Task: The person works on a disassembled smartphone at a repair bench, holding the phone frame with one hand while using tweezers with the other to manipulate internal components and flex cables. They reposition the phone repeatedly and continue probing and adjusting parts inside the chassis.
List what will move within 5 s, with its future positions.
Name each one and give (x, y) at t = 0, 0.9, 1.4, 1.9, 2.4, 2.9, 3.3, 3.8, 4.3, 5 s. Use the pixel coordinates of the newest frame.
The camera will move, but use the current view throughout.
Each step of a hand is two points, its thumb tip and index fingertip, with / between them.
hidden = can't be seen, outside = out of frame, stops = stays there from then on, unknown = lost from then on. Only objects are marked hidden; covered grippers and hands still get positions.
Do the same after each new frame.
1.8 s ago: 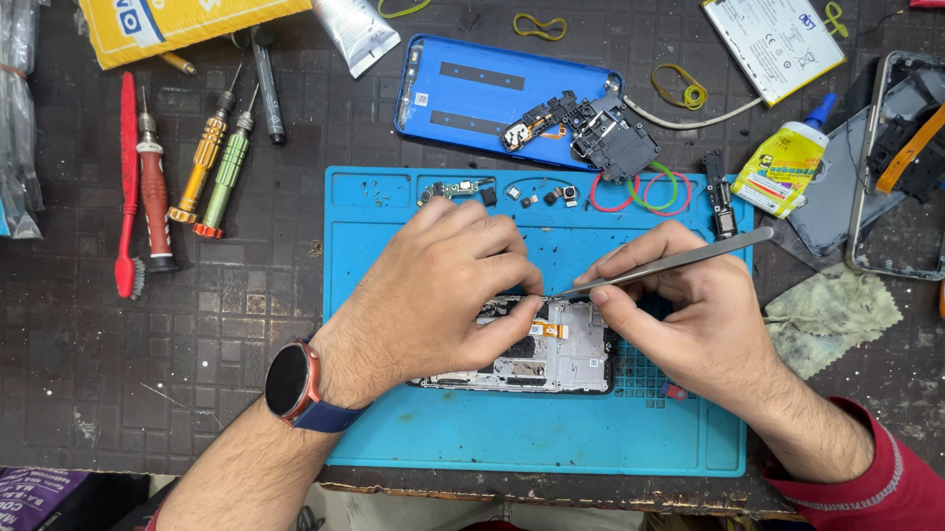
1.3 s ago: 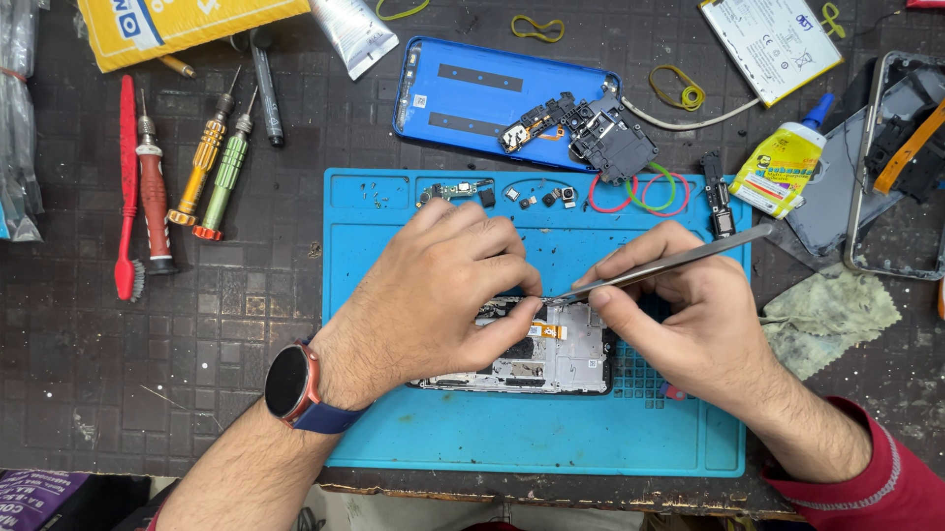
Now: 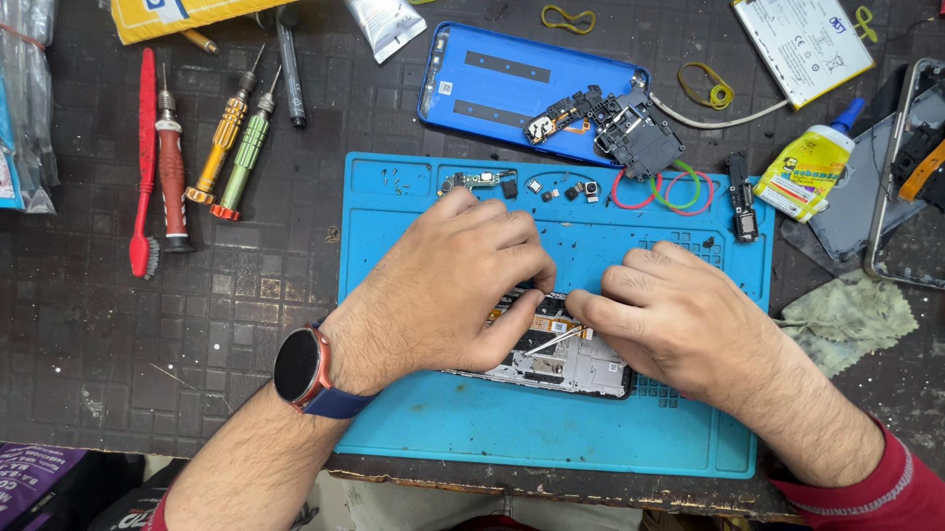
smartphone chassis with orange flex cable: (532, 345) (532, 343) (534, 346) (542, 340) (543, 343) (541, 337) (543, 336) (539, 336) (544, 324) (560, 320)
metal tweezers: (582, 329) (614, 315) (585, 334) (632, 318) (613, 315) (590, 294) (622, 274) (621, 290) (640, 264) (631, 287)
left hand: (532, 304)/(530, 289) (532, 305)/(528, 289) (530, 305)/(529, 289) (535, 304)/(533, 287) (536, 309)/(534, 290) (541, 303)/(539, 283) (539, 303)/(537, 284) (540, 295)/(532, 281) (539, 292)/(534, 277) (554, 292)/(554, 274)
right hand: (598, 333)/(579, 308) (612, 317)/(598, 286) (594, 331)/(582, 307) (630, 312)/(615, 290) (591, 317)/(598, 296) (600, 301)/(599, 283) (619, 286)/(626, 265) (615, 291)/(627, 287) (620, 280)/(639, 250) (598, 302)/(613, 278)

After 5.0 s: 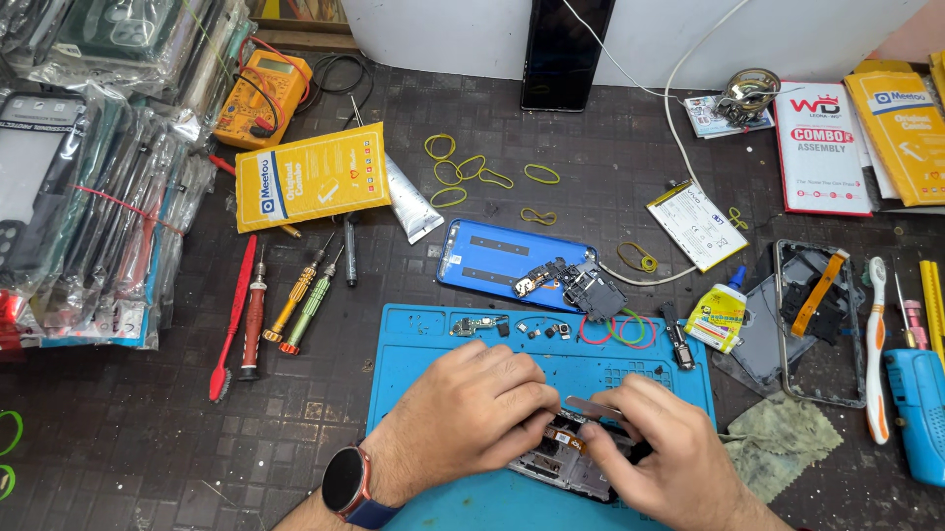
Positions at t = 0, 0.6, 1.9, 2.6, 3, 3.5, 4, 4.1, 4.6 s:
smartphone chassis with orange flex cable: (554, 448) (559, 455) (532, 426) (504, 446) (520, 456) (521, 458) (516, 458) stops
metal tweezers: (614, 417) (606, 428) (653, 412) (715, 523) outside outside outside outside outside
left hand: (545, 421)/(544, 405) (554, 431)/(546, 412) (510, 364)/(507, 340) (484, 353)/(458, 364) (491, 356)/(477, 371) (494, 355)/(478, 371) (491, 354)/(474, 373) stops
right hand: (587, 432)/(598, 408) (583, 448)/(593, 426) (642, 430)/(611, 417) (651, 519)/(692, 487) (635, 530)/(667, 504) (632, 521)/(654, 494) (617, 516)/(650, 497) (614, 518)/(649, 498) outside/(626, 504)

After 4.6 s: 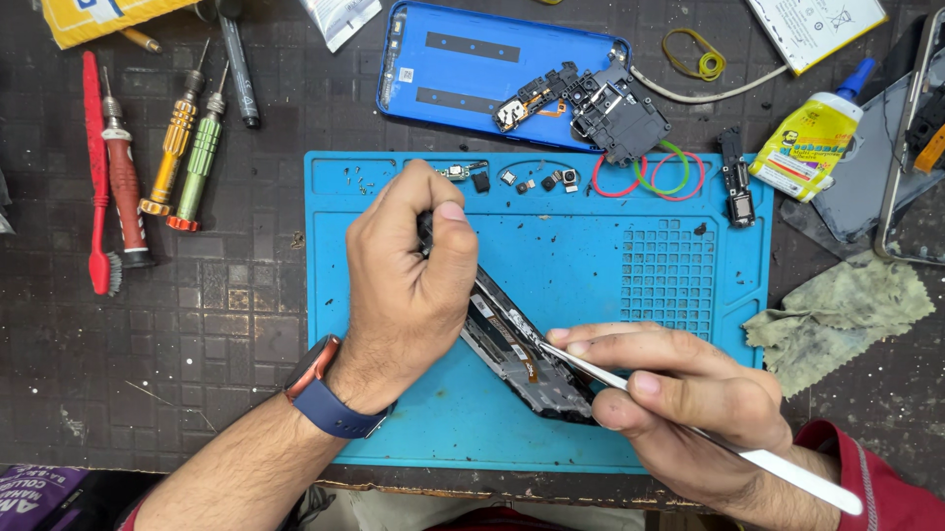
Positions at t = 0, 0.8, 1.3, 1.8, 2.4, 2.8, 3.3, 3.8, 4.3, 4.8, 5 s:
smartphone chassis with orange flex cable: (502, 327) (503, 318) (499, 319) (500, 316) (496, 313) (494, 311) (495, 308) (489, 303) (481, 289) (480, 280) (481, 279)
metal tweezers: (694, 425) (716, 404) (697, 397) (702, 390) (711, 361) (685, 308) (686, 290) (684, 291) (671, 297) (672, 298) (677, 311)
left hand: (467, 202)/(448, 227) (463, 196)/(445, 225) (464, 197)/(444, 223) (465, 194)/(447, 221) (461, 192)/(440, 220) (461, 186)/(439, 217) (459, 184)/(437, 217) (451, 178)/(430, 212) (440, 167)/(421, 204) (435, 157)/(421, 193) (434, 155)/(421, 191)
right hand: (609, 414)/(641, 378) (627, 387)/(655, 358) (606, 379)/(650, 353) (603, 379)/(630, 349) (603, 353)/(630, 338) (615, 331)/(659, 317) (645, 306)/(660, 291) (677, 314)/(669, 314) (693, 316)/(677, 294) (707, 317)/(677, 293) (713, 338)/(676, 335)

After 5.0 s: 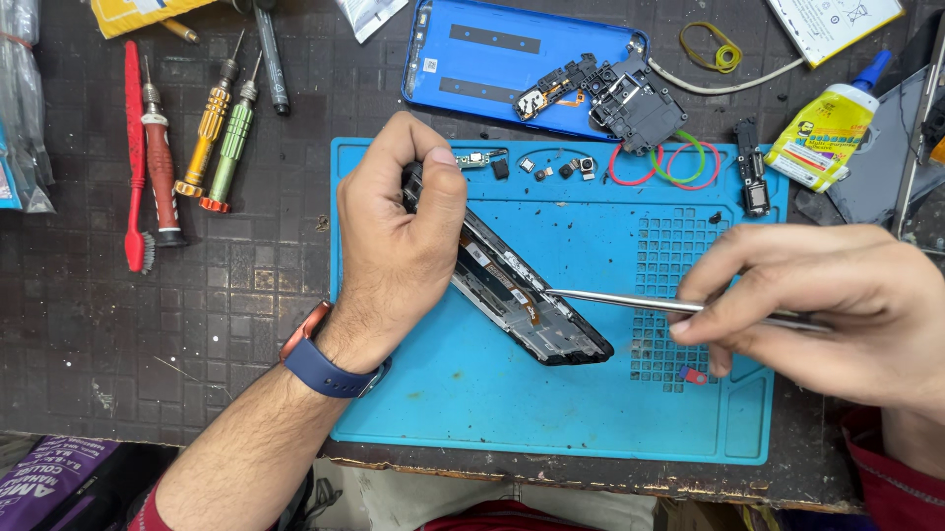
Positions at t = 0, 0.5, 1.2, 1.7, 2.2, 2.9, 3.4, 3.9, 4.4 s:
metal tweezers: (691, 307) (672, 292) (673, 292) (665, 288) (665, 283) (662, 280) (664, 282) (664, 290) (658, 295)
left hand: (454, 148)/(439, 184) (450, 148)/(436, 185) (458, 157)/(440, 193) (460, 157)/(442, 192) (463, 159)/(444, 191) (467, 160)/(448, 194) (465, 161)/(446, 198) (466, 161)/(447, 197) (479, 163)/(461, 189)
right hand: (727, 334)/(690, 330) (716, 326)/(659, 322) (675, 314)/(701, 301) (676, 298)/(661, 268) (667, 295)/(677, 273) (661, 280)/(673, 266) (656, 292)/(658, 261) (658, 296)/(657, 268) (656, 297)/(653, 268)

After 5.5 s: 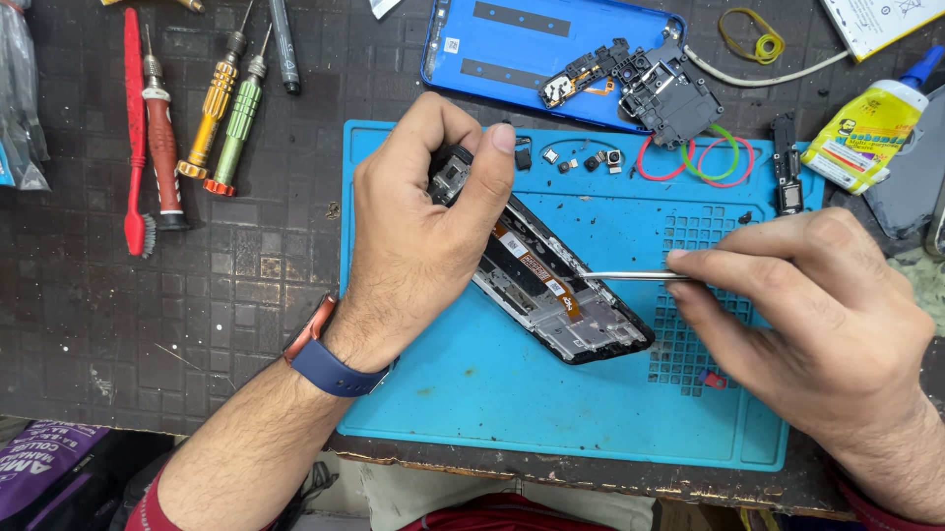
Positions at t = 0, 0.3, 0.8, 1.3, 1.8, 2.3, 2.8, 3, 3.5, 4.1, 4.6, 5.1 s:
smartphone chassis with orange flex cable: (532, 264) (532, 265) (533, 265) (532, 264) (535, 263) (537, 264) (539, 265) (542, 268) (565, 292) (561, 300) stops
metal tweezers: (691, 276) (692, 273) (690, 271) (687, 274) (690, 271) (697, 270) (699, 264) (704, 266) (680, 268) (667, 277) (867, 175) (901, 136)
left hand: (511, 138)/(473, 172) (511, 138)/(474, 170) (511, 137)/(473, 168) (512, 138)/(475, 169) (525, 145)/(475, 163) (529, 148)/(480, 162) (534, 149)/(484, 160) (541, 160)/(498, 174) (574, 269)/(567, 249) (562, 291)/(557, 284) (517, 229)/(506, 231) (450, 164)/(407, 108)
right hand: (682, 277)/(688, 253) (691, 273)/(692, 251) (692, 275)/(691, 252) (689, 271)/(691, 252) (690, 266)/(700, 256) (691, 268)/(705, 252) (705, 269)/(715, 255) (711, 264)/(721, 256) (686, 269)/(699, 258) (664, 271)/(690, 272) (855, 191)/(873, 174) (875, 217)/(848, 200)

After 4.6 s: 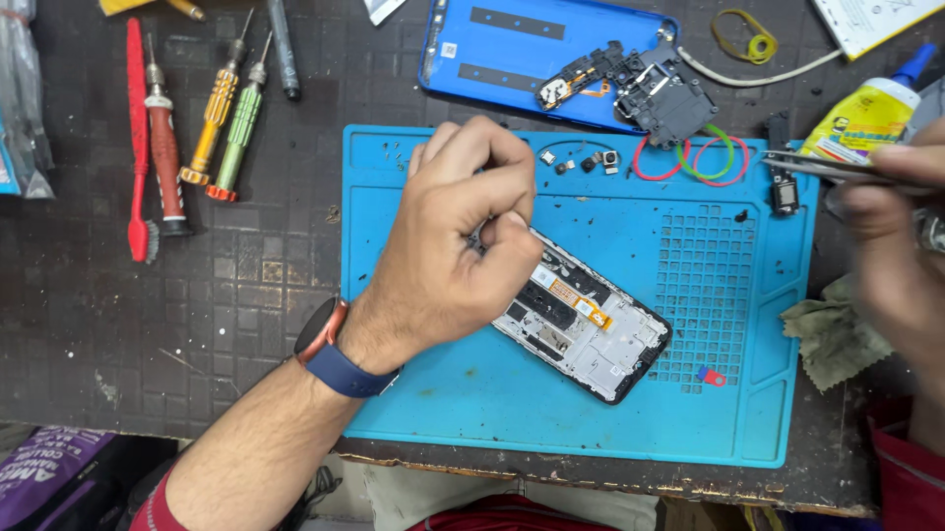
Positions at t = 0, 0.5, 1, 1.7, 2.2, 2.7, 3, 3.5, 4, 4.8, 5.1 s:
smartphone chassis with orange flex cable: (554, 299) (554, 299) (552, 302) (586, 308) (581, 320) stops
metal tweezers: (864, 173) (896, 135) (922, 357) (804, 276) (786, 331) (784, 349) (789, 343) (788, 346) (777, 328) stops
left hand: (516, 231)/(504, 233) (448, 168)/(405, 113) (514, 394)/(574, 253) (573, 364)/(578, 259) (605, 359)/(589, 281) (606, 357)/(587, 278) (608, 358)/(589, 278) (611, 362)/(587, 277) (610, 363)/(586, 283) stops
right hand: (852, 189)/(870, 172) (871, 215)/(844, 198) (929, 218)/(885, 222) (773, 290)/(835, 253) (687, 342)/(775, 286) (721, 338)/(758, 309) (742, 342)/(743, 305) (708, 335)/(737, 303) (706, 323)/(733, 294) (716, 322)/(748, 294) (724, 323)/(753, 295)

